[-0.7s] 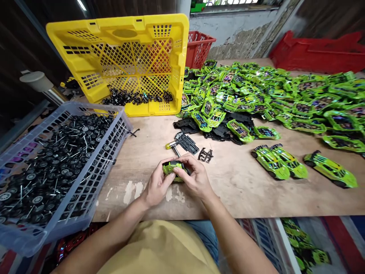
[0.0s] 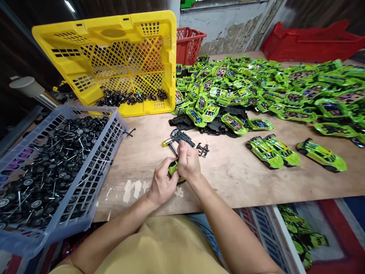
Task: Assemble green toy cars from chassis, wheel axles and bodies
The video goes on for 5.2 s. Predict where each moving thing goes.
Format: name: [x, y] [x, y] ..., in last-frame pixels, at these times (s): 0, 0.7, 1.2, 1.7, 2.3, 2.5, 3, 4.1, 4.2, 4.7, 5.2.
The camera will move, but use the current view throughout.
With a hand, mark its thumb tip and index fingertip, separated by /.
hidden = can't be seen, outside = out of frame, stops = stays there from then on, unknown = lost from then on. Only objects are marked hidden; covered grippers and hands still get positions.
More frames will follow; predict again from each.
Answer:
green toy car with black chassis: [176, 170] [162, 169] [150, 172] [148, 173] [158, 171] [158, 172] [163, 176] [160, 179] stops
small yellow-tipped mallet with black handle: [175, 154] [175, 154] [178, 155] [177, 166] [173, 162] stops
left hand: [177, 170]/[181, 161] [169, 176]/[167, 162] [158, 167]/[152, 166] [156, 166]/[146, 168] [158, 178]/[153, 167] [160, 177]/[158, 169] [165, 179]/[165, 175] [158, 181]/[158, 175] [158, 181]/[158, 172] [158, 181]/[158, 178] [150, 178]/[153, 166]
right hand: [182, 141]/[179, 155] [162, 169]/[164, 164] [182, 163]/[182, 157] [181, 176]/[174, 163] [165, 176]/[167, 167] [166, 174]/[167, 173] [163, 176]/[165, 173] [163, 182]/[164, 177] [162, 182]/[161, 175] [162, 183]/[160, 173] [168, 182]/[160, 174]

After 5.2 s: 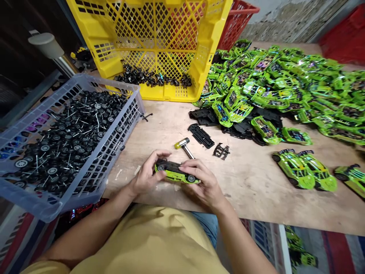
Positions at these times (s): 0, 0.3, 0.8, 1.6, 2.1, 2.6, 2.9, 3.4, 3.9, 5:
green toy car with black chassis: [177, 172] [173, 165] [176, 162] [176, 165] [178, 168] [175, 169] [180, 163] [175, 169] [176, 171] [174, 166]
left hand: [168, 171]/[170, 158] [171, 170]/[171, 150] [181, 170]/[178, 155] [172, 170]/[170, 155] [175, 172]/[178, 166] [174, 172]/[178, 166] [174, 170]/[172, 154] [170, 170]/[174, 164] [173, 169]/[176, 166] [169, 166]/[172, 157]
right hand: [184, 179]/[179, 170] [191, 179]/[186, 157] [183, 171]/[186, 151] [176, 174]/[178, 159] [181, 174]/[180, 166] [179, 173]/[176, 165] [182, 168]/[182, 158] [178, 165]/[178, 156] [182, 169]/[181, 168] [179, 176]/[177, 169]

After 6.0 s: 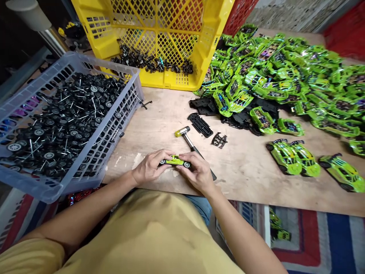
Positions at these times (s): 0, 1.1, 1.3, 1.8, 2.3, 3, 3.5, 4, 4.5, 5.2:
green toy car with black chassis: [175, 161] [175, 164] [177, 166] [174, 165] [175, 161] [167, 166] [167, 162] [166, 163] [170, 164] [161, 154]
left hand: [170, 165]/[173, 161] [173, 169]/[179, 156] [176, 169]/[182, 157] [169, 170]/[175, 155] [167, 166]/[169, 155] [166, 167]/[171, 163] [161, 169]/[166, 155] [165, 168]/[171, 157] [164, 167]/[172, 157] [164, 157]/[163, 149]
right hand: [179, 167]/[178, 159] [187, 163]/[181, 158] [185, 165]/[178, 160] [182, 166]/[178, 163] [182, 164]/[182, 157] [164, 168]/[160, 165] [172, 167]/[169, 158] [170, 168]/[166, 161] [173, 168]/[170, 157] [168, 170]/[171, 154]

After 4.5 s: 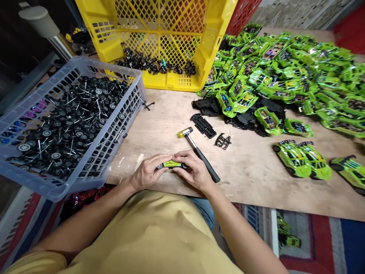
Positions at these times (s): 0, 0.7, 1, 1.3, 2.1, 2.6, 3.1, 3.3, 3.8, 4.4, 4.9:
green toy car with black chassis: [172, 164] [164, 155] [170, 164] [171, 165] [170, 171] [169, 171] [170, 170] [170, 172] [169, 172] [172, 171] [180, 168]
left hand: [167, 168]/[175, 157] [166, 158]/[165, 150] [170, 165]/[173, 159] [170, 167]/[170, 157] [164, 166]/[166, 168] [162, 169]/[167, 164] [162, 168]/[167, 167] [163, 168]/[168, 168] [165, 172]/[168, 169] [177, 177]/[175, 168] [183, 171]/[182, 172]
right hand: [176, 168]/[173, 158] [171, 171]/[173, 155] [175, 160]/[175, 149] [173, 164]/[173, 158] [172, 170]/[173, 165] [167, 170]/[170, 168] [170, 175]/[171, 167] [173, 177]/[174, 169] [173, 176]/[173, 169] [189, 150]/[182, 161] [187, 137]/[187, 156]

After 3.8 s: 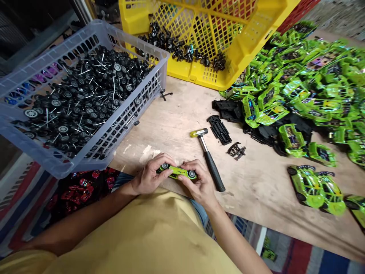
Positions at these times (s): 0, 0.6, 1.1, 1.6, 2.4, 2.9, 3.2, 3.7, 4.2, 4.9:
green toy car with black chassis: [177, 172] [182, 171] [193, 172] [190, 164] [182, 162] [185, 160] [184, 161] [176, 148] [174, 152] [177, 166]
left hand: [174, 171]/[178, 169] [185, 179]/[184, 169] [194, 174]/[192, 175] [192, 168]/[190, 167] [179, 166]/[186, 162] [187, 158]/[189, 154] [184, 155]/[188, 151] [169, 146]/[166, 131] [176, 150]/[179, 146] [177, 145]/[190, 159]
right hand: [180, 176]/[182, 170] [207, 155]/[194, 163] [213, 142]/[204, 161] [208, 144]/[197, 156] [183, 170]/[187, 167] [203, 133]/[193, 148] [195, 128]/[189, 141] [173, 156]/[178, 148] [177, 155]/[184, 138] [188, 151]/[188, 136]

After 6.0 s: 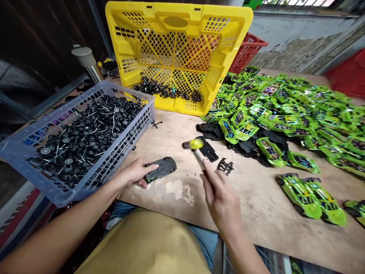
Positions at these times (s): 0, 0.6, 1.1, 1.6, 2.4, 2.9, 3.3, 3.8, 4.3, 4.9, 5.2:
green toy car with black chassis: [160, 169] [161, 168] [160, 168] [171, 175] [174, 165] [174, 172] [171, 171] [171, 169] [172, 169] [170, 160] [168, 160]
small yellow-tipped mallet with black handle: [205, 170] [211, 170] [187, 175] [191, 172] [192, 178] [203, 177] [226, 180] [215, 182] [202, 177] [210, 179] [197, 181]
left hand: [161, 167]/[154, 175] [162, 166]/[154, 174] [160, 167]/[154, 174] [164, 176]/[161, 164] [174, 170]/[185, 174] [169, 166]/[171, 162] [168, 166]/[162, 168] [167, 162]/[163, 166] [165, 162]/[168, 169] [168, 158]/[162, 162] [168, 159]/[162, 162]
right hand: [197, 179]/[195, 162] [201, 182]/[197, 164] [190, 184]/[185, 167] [182, 182]/[189, 161] [177, 182]/[195, 166] [189, 179]/[200, 165] [219, 186]/[225, 169] [207, 185]/[211, 169] [201, 167]/[199, 155] [208, 181]/[212, 163] [201, 193]/[195, 170]

